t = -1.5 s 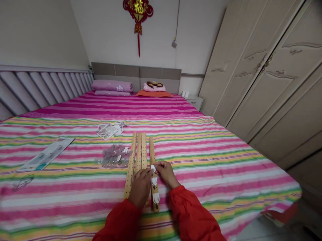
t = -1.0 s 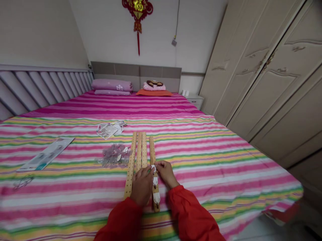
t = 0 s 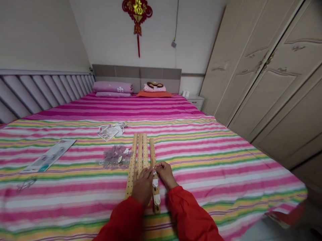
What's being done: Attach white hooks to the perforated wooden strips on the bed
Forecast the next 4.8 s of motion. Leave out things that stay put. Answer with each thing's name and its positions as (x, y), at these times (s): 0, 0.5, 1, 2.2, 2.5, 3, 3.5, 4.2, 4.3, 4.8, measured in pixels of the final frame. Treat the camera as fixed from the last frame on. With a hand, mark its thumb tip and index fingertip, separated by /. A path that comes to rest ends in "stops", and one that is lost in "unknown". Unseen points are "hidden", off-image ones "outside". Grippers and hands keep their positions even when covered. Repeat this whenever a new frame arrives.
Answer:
left hand: (148, 180)/(156, 171) (122, 161)/(123, 159) (120, 159)/(120, 159) (152, 161)/(151, 163) (154, 160)/(153, 158) (146, 164)/(151, 158) (147, 167)/(153, 159) stops
right hand: (155, 167)/(156, 167) (158, 163)/(158, 168) (158, 163)/(159, 167) (154, 161)/(154, 159) (155, 158)/(156, 156) (155, 158)/(155, 156) (155, 157)/(155, 155) (155, 158)/(156, 157) (155, 158)/(155, 156) (156, 161)/(155, 156)

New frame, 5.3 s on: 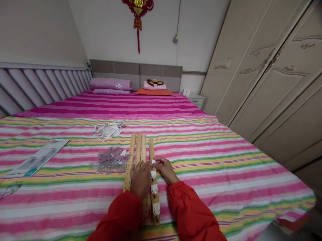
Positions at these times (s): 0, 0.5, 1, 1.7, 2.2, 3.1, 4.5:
white adhesive hook: (123, 153) (123, 153) (123, 153) (124, 152) (122, 153) (119, 154) (132, 159)
left hand: (148, 171)/(153, 162) (147, 172)/(155, 162) (148, 173)/(155, 161) (124, 152)/(122, 154) unknown
right hand: (153, 164)/(154, 159) (154, 164)/(153, 160) (156, 165)/(150, 160) (156, 161)/(155, 156) (156, 161)/(155, 158) (156, 160)/(155, 160) (137, 161)/(131, 157)

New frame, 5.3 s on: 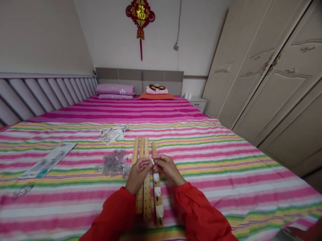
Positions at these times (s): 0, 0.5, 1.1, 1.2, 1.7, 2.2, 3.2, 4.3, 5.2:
white adhesive hook: (152, 161) (152, 160) (155, 153) (155, 153) (155, 156) (155, 155) (156, 157) stops
white adhesive hook: (130, 156) (130, 156) (130, 156) (130, 156) (130, 156) (130, 156) (130, 156) (130, 156) (128, 144)
left hand: (153, 163)/(151, 160) (155, 161)/(155, 162) (157, 151)/(153, 152) (157, 151)/(153, 152) (154, 156)/(155, 156) unknown
right hand: (155, 160)/(152, 158) (154, 161)/(155, 158) (157, 151)/(159, 154) (156, 151)/(159, 155) (156, 154)/(159, 158) (156, 154)/(159, 157) (156, 155)/(159, 159) (159, 163)/(159, 167) (160, 162)/(160, 164)

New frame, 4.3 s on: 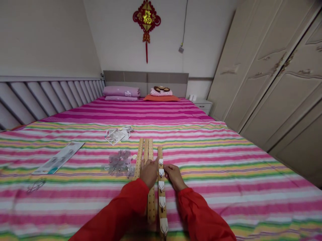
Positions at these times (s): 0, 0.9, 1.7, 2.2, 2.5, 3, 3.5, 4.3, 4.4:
white adhesive hook: (134, 157) (133, 145) (156, 159) (159, 163) (160, 162) (161, 158) (161, 152) stops
left hand: (153, 167)/(159, 157) (135, 147)/(134, 144) (154, 158)/(155, 157) (162, 163)/(160, 161) (160, 163)/(159, 160) (162, 158)/(159, 159) (161, 151)/(159, 150) (158, 156)/(160, 154) (158, 156)/(160, 154)
right hand: (163, 165)/(163, 170) (165, 164)/(164, 166) (161, 158)/(160, 159) (160, 162)/(162, 163) (161, 162)/(162, 160) (163, 158)/(164, 157) (162, 151)/(164, 152) stops

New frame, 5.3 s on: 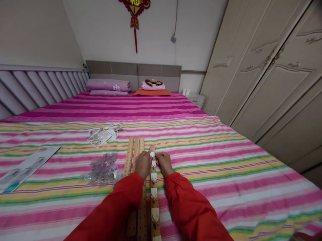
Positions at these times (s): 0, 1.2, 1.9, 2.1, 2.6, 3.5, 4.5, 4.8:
clear adhesive hook: hidden hidden hidden hidden (101, 186) (136, 179) (152, 150) (152, 148)
left hand: (150, 157)/(152, 153) (149, 160)/(154, 157) (115, 178)/(115, 174) (115, 188)/(113, 184) (105, 184)/(104, 185) (132, 181)/(133, 182) (150, 153)/(152, 146) (150, 150)/(153, 145)
right hand: (155, 153)/(157, 155) (153, 154)/(156, 156) (156, 158)/(158, 161) (158, 163)/(160, 165) (157, 166)/(158, 168) (136, 183)/(137, 176) (153, 149)/(155, 148) (154, 148)/(155, 146)

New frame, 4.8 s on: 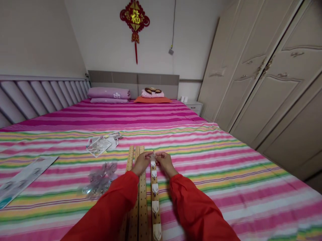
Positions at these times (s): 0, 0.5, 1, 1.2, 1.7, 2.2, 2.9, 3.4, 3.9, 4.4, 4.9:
left hand: (151, 159)/(154, 153) (152, 152)/(152, 150) (153, 153)/(151, 152) (150, 155)/(150, 152) (149, 157)/(151, 154) (149, 158)/(152, 155) (152, 158)/(154, 160) (151, 158)/(153, 158) (140, 189)/(143, 182) (99, 214)/(100, 206) (105, 213)/(107, 206)
right hand: (155, 156)/(156, 155) (158, 152)/(156, 147) (156, 151)/(157, 150) (155, 153)/(156, 152) (156, 156)/(156, 154) (155, 157)/(155, 155) (154, 160)/(156, 156) (154, 159)/(156, 156) (160, 167)/(163, 170) outside outside

